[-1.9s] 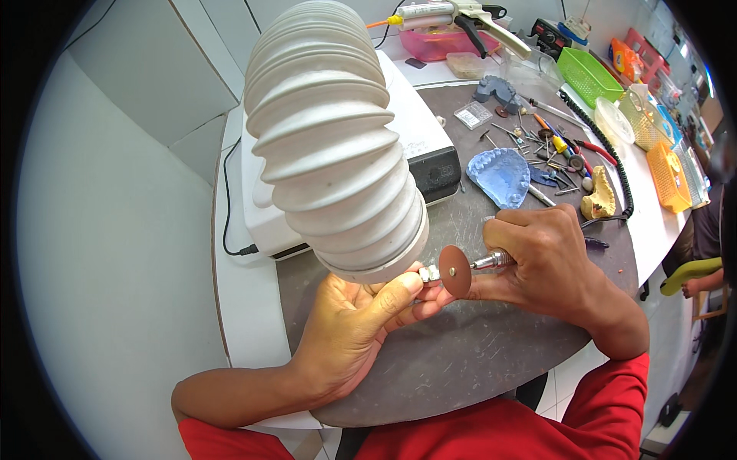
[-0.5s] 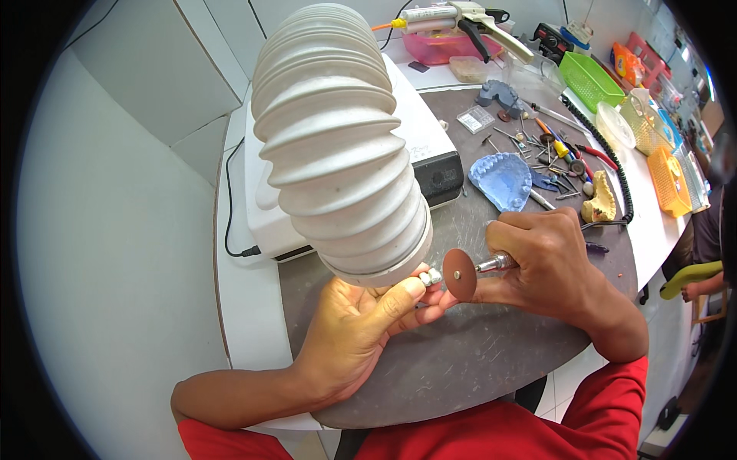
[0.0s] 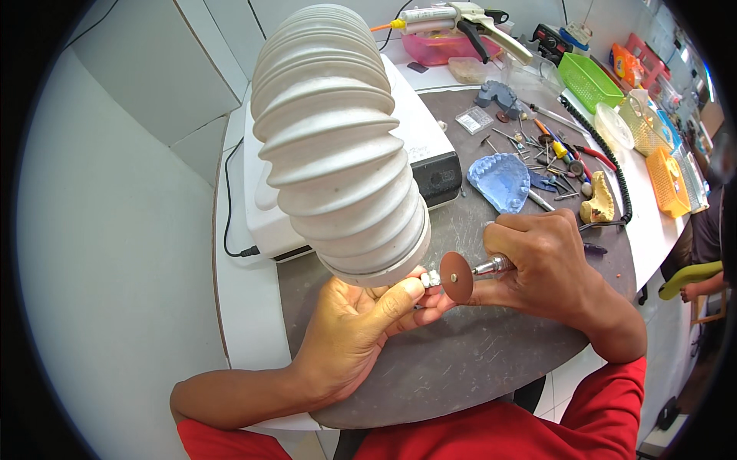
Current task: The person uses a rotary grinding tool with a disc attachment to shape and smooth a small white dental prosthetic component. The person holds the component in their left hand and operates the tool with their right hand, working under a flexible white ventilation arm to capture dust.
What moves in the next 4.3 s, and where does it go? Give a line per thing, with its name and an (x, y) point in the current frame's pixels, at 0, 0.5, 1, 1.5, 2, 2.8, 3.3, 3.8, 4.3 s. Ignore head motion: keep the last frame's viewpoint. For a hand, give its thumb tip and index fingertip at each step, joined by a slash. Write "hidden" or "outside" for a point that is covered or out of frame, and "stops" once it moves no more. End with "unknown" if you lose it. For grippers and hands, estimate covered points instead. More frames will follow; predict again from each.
small white dental prosthetic: (430, 279) (430, 280) (430, 279) (430, 279) (430, 278) (435, 284) (437, 286) (440, 292) (441, 294)
left hand: (417, 280)/(424, 278) (416, 277)/(428, 282) (416, 277)/(428, 281) (415, 278)/(427, 277) (416, 278)/(428, 275) (418, 274)/(437, 279) (431, 287)/(440, 275) (428, 292)/(443, 277) (431, 293)/(443, 286)

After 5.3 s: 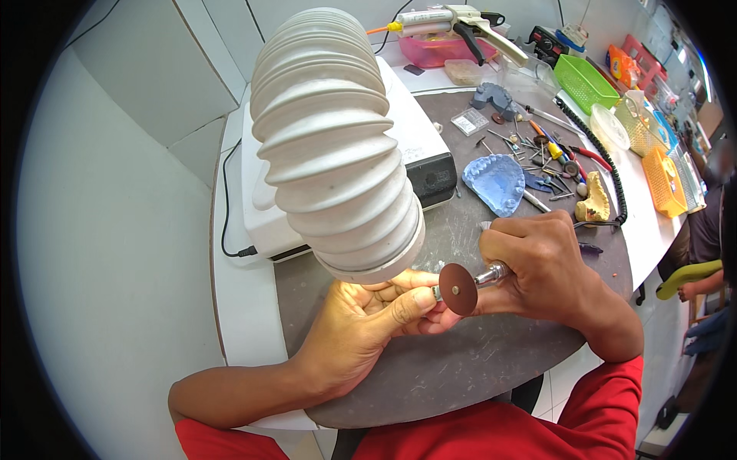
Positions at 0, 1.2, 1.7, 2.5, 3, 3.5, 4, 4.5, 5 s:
rotary grinding tool with brown disc: (491, 275) (492, 273) (491, 275) (491, 275) (505, 260) (506, 259) (505, 260) (504, 259) (498, 263)
small white dental prosthetic: (436, 293) (437, 293) (436, 294) (436, 292) (427, 280) (421, 277) (425, 277) stops
left hand: (426, 292)/(437, 286) (428, 291)/(435, 291) (428, 290)/(435, 290) (426, 290)/(436, 289) (416, 279)/(430, 269) (417, 284)/(423, 264) (412, 277)/(429, 259) stops
right hand: (447, 309)/(511, 269) (447, 310)/(512, 270) (449, 311)/(510, 270) (448, 310)/(511, 270) (457, 308)/(519, 261) (462, 299)/(517, 262) (459, 300)/(524, 263) stops

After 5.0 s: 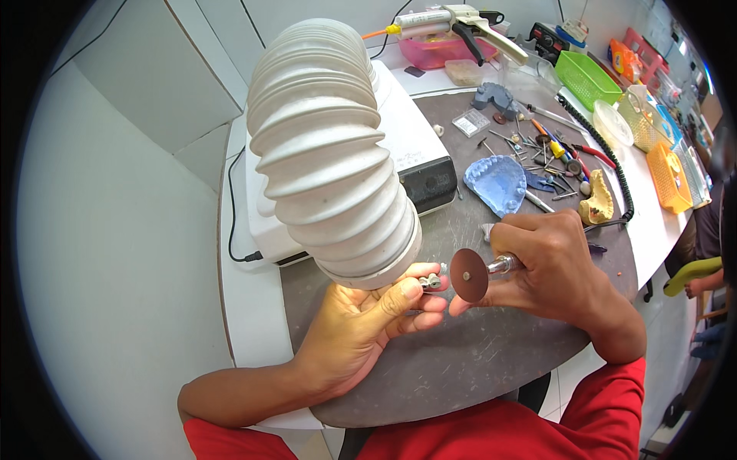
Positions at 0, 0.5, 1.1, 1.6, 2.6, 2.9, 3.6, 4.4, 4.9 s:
left hand: (413, 283)/(433, 265) (415, 282)/(424, 266) (417, 288)/(423, 275) (421, 292)/(424, 279) (422, 291)/(425, 279) (422, 288)/(424, 273) (420, 287)/(426, 274) stops

